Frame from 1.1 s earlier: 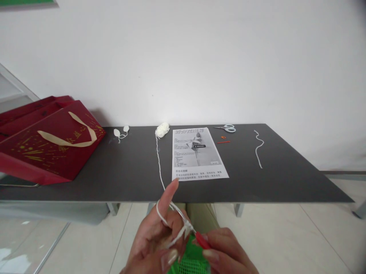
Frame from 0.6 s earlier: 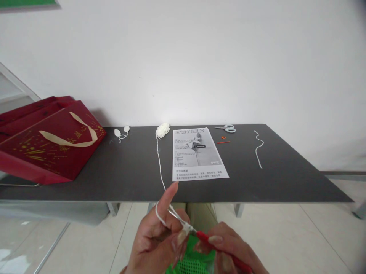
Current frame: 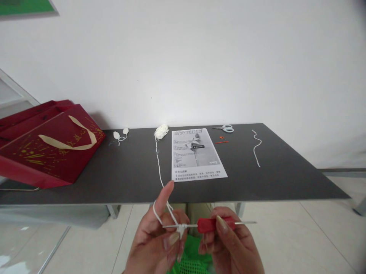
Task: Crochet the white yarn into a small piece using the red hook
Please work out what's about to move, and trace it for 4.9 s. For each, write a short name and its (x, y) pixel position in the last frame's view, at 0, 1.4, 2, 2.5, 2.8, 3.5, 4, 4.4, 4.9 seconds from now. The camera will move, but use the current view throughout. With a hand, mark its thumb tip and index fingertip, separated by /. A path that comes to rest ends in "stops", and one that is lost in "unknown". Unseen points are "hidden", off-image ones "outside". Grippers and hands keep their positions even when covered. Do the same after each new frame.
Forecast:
red-handled crochet hook: (215, 225) (182, 174) (175, 166) (172, 169) (175, 170) (180, 173) (183, 173) stops
white crocheted yarn strip: (181, 232) (174, 205) (174, 195) (174, 202) (175, 202) (175, 204) (177, 204) (177, 203) (176, 201)
left hand: (176, 230)/(170, 186) (165, 194)/(170, 193) (160, 184)/(165, 183) (156, 191)/(159, 190) (160, 193)/(163, 192) (166, 192)/(171, 191) (167, 192)/(174, 193) stops
right hand: (217, 217)/(213, 214) (182, 205)/(179, 208) (185, 208)/(184, 191) (182, 214)/(182, 204) (181, 210)/(181, 210) (183, 208)/(181, 210) (183, 207)/(180, 210) (183, 205)/(178, 208) (182, 203)/(183, 212)

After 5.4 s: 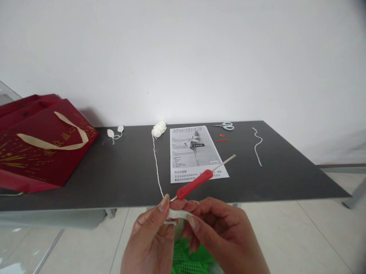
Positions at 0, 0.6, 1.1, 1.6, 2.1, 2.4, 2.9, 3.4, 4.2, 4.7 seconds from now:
white crocheted yarn strip: (180, 215) (182, 214) (184, 212) (181, 206) (181, 208) (186, 209) (188, 210) (189, 210) (183, 211) (183, 211)
right hand: (187, 216)/(189, 227) (187, 215)/(192, 228) (191, 213)/(198, 223) (195, 216)/(185, 200) (195, 215)/(186, 207) (195, 214)/(187, 209) (197, 213)/(188, 210) (195, 212)/(188, 210) (196, 216)/(186, 212) (198, 215)/(187, 213)

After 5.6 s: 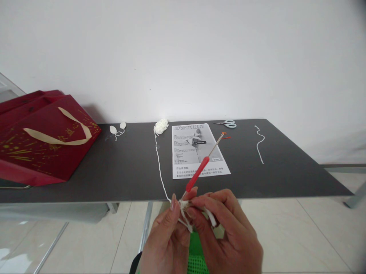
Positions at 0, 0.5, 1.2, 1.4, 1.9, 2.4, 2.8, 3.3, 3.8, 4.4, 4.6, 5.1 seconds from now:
red-handled crochet hook: (197, 174) (197, 174) (205, 181) (219, 195) (228, 207) (243, 206) (256, 210) (261, 208) (244, 212) (227, 216) (225, 218) (230, 226)
white crocheted yarn strip: (188, 205) (187, 205) (200, 215) (204, 222) (208, 232) (191, 241) (188, 246) (186, 240) (205, 228) (198, 210) (197, 212) (200, 223)
left hand: (179, 200)/(190, 192) (178, 200)/(187, 193) (186, 200)/(194, 201) (197, 205)/(205, 209) (203, 218)/(198, 215) (198, 213)/(188, 188) (199, 218)/(189, 186) (193, 210)/(183, 181) (201, 206)/(184, 183) (186, 203)/(179, 181) (188, 201)/(178, 178) (180, 198)/(166, 175)
right hand: (197, 208)/(191, 206) (197, 208)/(191, 206) (193, 209)/(198, 198) (214, 199)/(206, 185) (226, 199)/(215, 203) (237, 199)/(230, 203) (246, 197)/(240, 207) (254, 196)/(248, 204) unknown

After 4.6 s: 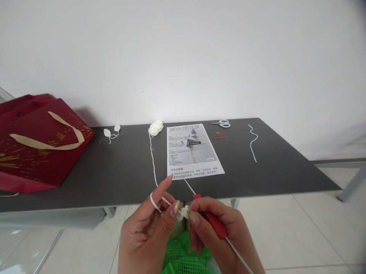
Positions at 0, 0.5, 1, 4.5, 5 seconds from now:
red-handled crochet hook: (210, 218) (215, 226) (217, 229) hidden (239, 235)
white crocheted yarn strip: (184, 213) (185, 224) (188, 228) (187, 249) (185, 253)
left hand: (175, 203)/(166, 180) (166, 200)/(154, 178) (152, 196)/(139, 175) (179, 219)/(163, 176) (179, 228)/(170, 179)
right hand: (187, 211)/(184, 219) (190, 218)/(189, 230) (194, 221)/(191, 231) unknown

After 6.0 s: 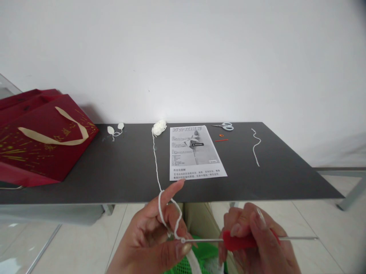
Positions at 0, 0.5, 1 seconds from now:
right hand: (249, 212)/(237, 235) (259, 220)/(237, 238) (250, 212)/(235, 235)

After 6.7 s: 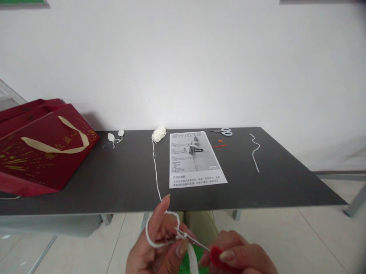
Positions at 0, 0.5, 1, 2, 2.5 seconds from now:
red-handled crochet hook: hidden hidden (213, 225) (208, 153) (203, 144)
white crocheted yarn strip: hidden hidden hidden (197, 161) (193, 152)

